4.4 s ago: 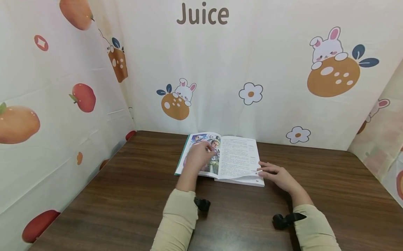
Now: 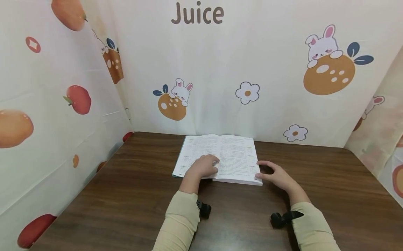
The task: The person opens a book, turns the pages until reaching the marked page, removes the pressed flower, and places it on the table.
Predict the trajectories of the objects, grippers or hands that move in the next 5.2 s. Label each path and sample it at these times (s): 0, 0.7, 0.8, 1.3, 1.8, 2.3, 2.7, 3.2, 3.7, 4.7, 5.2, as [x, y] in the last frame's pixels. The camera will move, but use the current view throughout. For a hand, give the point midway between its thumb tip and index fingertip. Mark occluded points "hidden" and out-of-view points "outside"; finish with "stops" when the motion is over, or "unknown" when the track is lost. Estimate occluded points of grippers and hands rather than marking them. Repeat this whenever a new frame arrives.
left hand: [218, 166] [228, 171] [228, 171] [238, 171] [241, 173] [242, 165] [231, 151] [207, 140] [188, 148] [176, 170] [196, 157]

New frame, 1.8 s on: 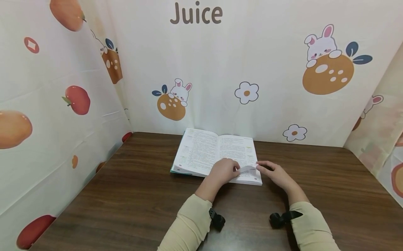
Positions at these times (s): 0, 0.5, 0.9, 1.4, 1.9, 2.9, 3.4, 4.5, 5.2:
left hand: [240, 173] [241, 165] [230, 151] [206, 140] [188, 148] [175, 171] [196, 157] [216, 168] [217, 169]

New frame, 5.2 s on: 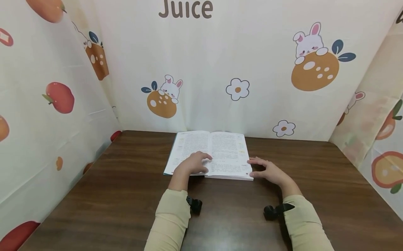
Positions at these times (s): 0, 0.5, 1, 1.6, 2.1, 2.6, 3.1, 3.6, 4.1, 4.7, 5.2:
left hand: [210, 166] [223, 165] [232, 171] [234, 163] [235, 159] [234, 156] [226, 147] [209, 138] [191, 141] [171, 154] [168, 161]

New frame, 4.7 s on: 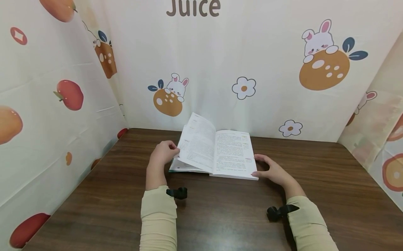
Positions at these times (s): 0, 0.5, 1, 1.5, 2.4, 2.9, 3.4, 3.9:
left hand: [177, 152] [174, 159] [174, 164] [175, 164] [210, 161] [211, 159] [212, 157] [216, 155]

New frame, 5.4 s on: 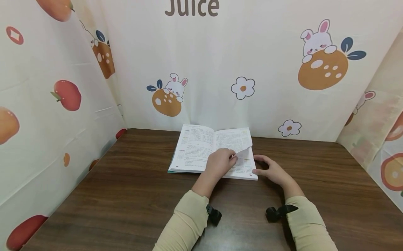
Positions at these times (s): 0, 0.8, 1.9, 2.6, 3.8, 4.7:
left hand: [237, 159] [231, 148] [195, 140] [183, 142] [172, 163] [206, 158]

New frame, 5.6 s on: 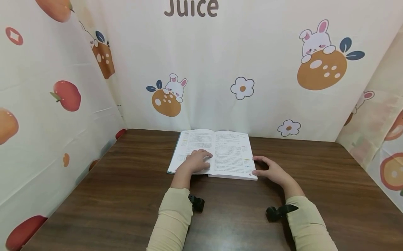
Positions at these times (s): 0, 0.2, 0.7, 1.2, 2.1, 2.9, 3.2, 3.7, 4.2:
left hand: [211, 162] [211, 161] [213, 159] [234, 169] [234, 166] [232, 155] [227, 150] [214, 139] [198, 138]

